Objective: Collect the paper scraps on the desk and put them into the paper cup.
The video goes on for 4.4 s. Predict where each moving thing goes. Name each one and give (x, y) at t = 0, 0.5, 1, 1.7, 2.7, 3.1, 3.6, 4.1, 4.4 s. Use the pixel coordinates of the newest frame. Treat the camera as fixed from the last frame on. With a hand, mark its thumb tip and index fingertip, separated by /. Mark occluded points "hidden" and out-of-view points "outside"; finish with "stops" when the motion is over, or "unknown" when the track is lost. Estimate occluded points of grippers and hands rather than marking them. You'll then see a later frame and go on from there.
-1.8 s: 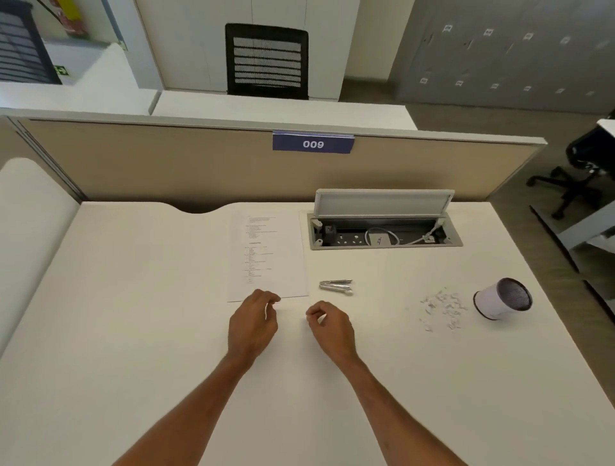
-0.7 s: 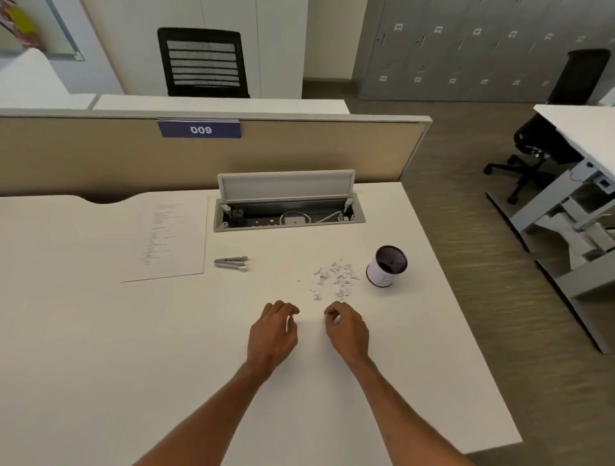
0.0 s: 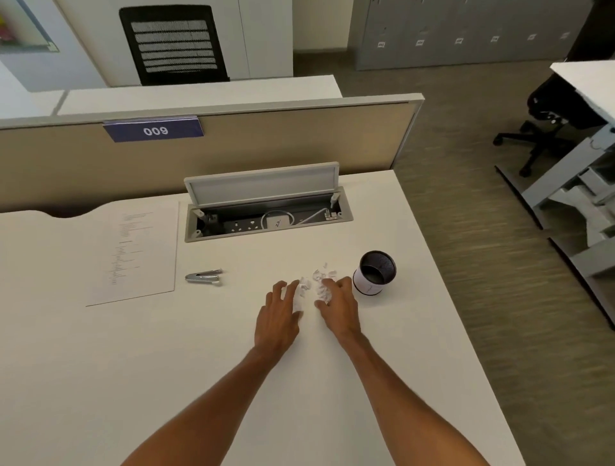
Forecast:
small white paper scraps: (317, 285) (314, 286) (314, 285) (318, 281) (328, 278) (378, 267) (377, 272) (315, 280) (311, 282)
left hand: (298, 314)/(295, 282) (293, 304)/(297, 297) (289, 303)/(292, 301) (297, 304)/(301, 304) (320, 273)/(323, 271) (375, 260)/(380, 259) (372, 261)/(374, 264) (305, 279)/(303, 264) (305, 292)/(303, 270)
right hand: (318, 304)/(324, 282) (322, 301)/(321, 297) (328, 297)/(325, 292) (382, 269)/(378, 264) (332, 332)/(330, 329) (328, 337)/(327, 334) (330, 334)/(329, 331) (327, 305)/(336, 265) (323, 291)/(326, 260)

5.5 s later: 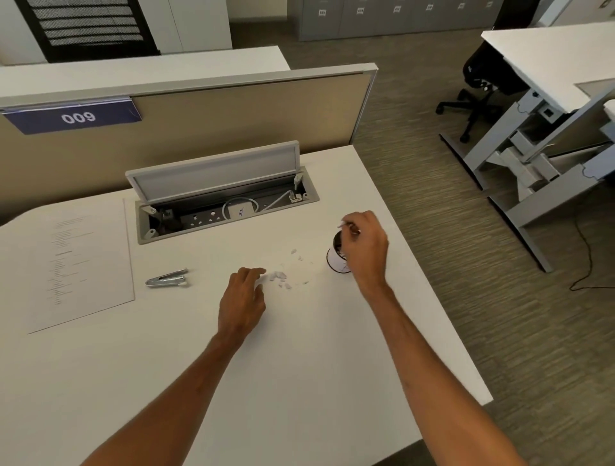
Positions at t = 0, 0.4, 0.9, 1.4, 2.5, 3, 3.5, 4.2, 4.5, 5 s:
small white paper scraps: (278, 279) (282, 280) (298, 274) (293, 265) (351, 253) (346, 253) stops
left hand: (256, 289)/(261, 272) (285, 291)/(276, 269) (301, 283)/(296, 272) (284, 270)/(293, 264) (342, 245)/(346, 246) (282, 222)/(284, 224) (248, 293)/(247, 277) (264, 292)/(280, 265) (264, 302)/(279, 282) (254, 317)/(270, 286)
right hand: (348, 228)/(345, 224) (354, 242)/(347, 241) (357, 245)/(344, 241) (342, 265)/(334, 259) (314, 300)/(313, 283) (305, 283)/(296, 265) (307, 289)/(289, 268) (313, 299)/(300, 275) (308, 304)/(289, 284) (299, 301)/(281, 287)

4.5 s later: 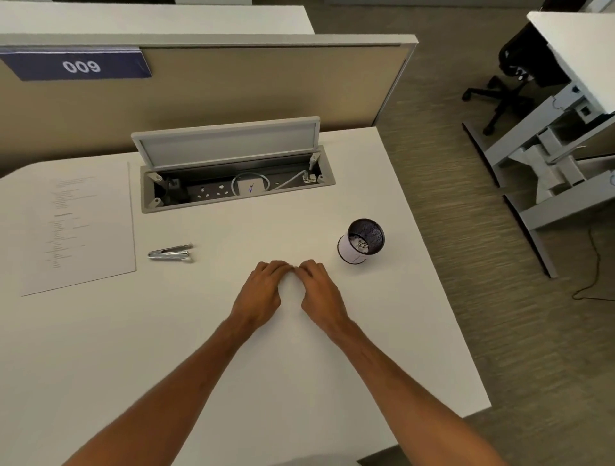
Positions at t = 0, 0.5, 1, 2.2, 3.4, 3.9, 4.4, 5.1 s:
small white paper scraps: (359, 244) (359, 244) (359, 244) (368, 234) (361, 244) stops
left hand: (269, 287)/(287, 267) (257, 301)/(277, 271) (258, 291)/(267, 263) (286, 288)/(292, 273) (286, 284)/(288, 285) (340, 235)/(341, 236) (357, 230)/(354, 230) (284, 255)/(291, 250)
right hand: (315, 293)/(297, 271) (306, 289)/(288, 273) (283, 285)/(288, 276) (382, 234)/(374, 230) (307, 285)/(306, 279) (308, 285)/(309, 281) (310, 297)/(309, 290) (367, 241)/(361, 244)

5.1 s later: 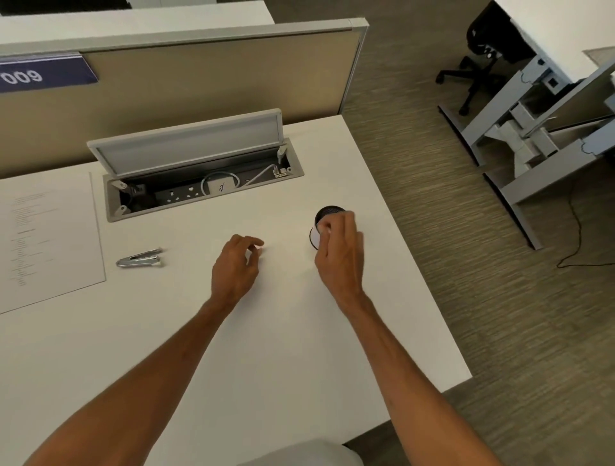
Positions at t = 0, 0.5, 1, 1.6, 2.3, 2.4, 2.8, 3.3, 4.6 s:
left hand: (254, 250)/(261, 244) (270, 270)/(271, 266) (265, 267)/(265, 270) (248, 259)/(250, 260) (260, 270)/(267, 268) (262, 265)/(267, 263) (315, 216)/(317, 212) (312, 218)/(319, 215) (249, 284)/(259, 263)
right hand: (329, 226)/(325, 230) (338, 229)/(333, 225) (334, 222)/(338, 219) (303, 261)/(300, 258) (302, 256)/(302, 256) (300, 257)/(301, 261) (336, 229)/(339, 228) (345, 228)/(346, 226) (305, 260)/(302, 261)

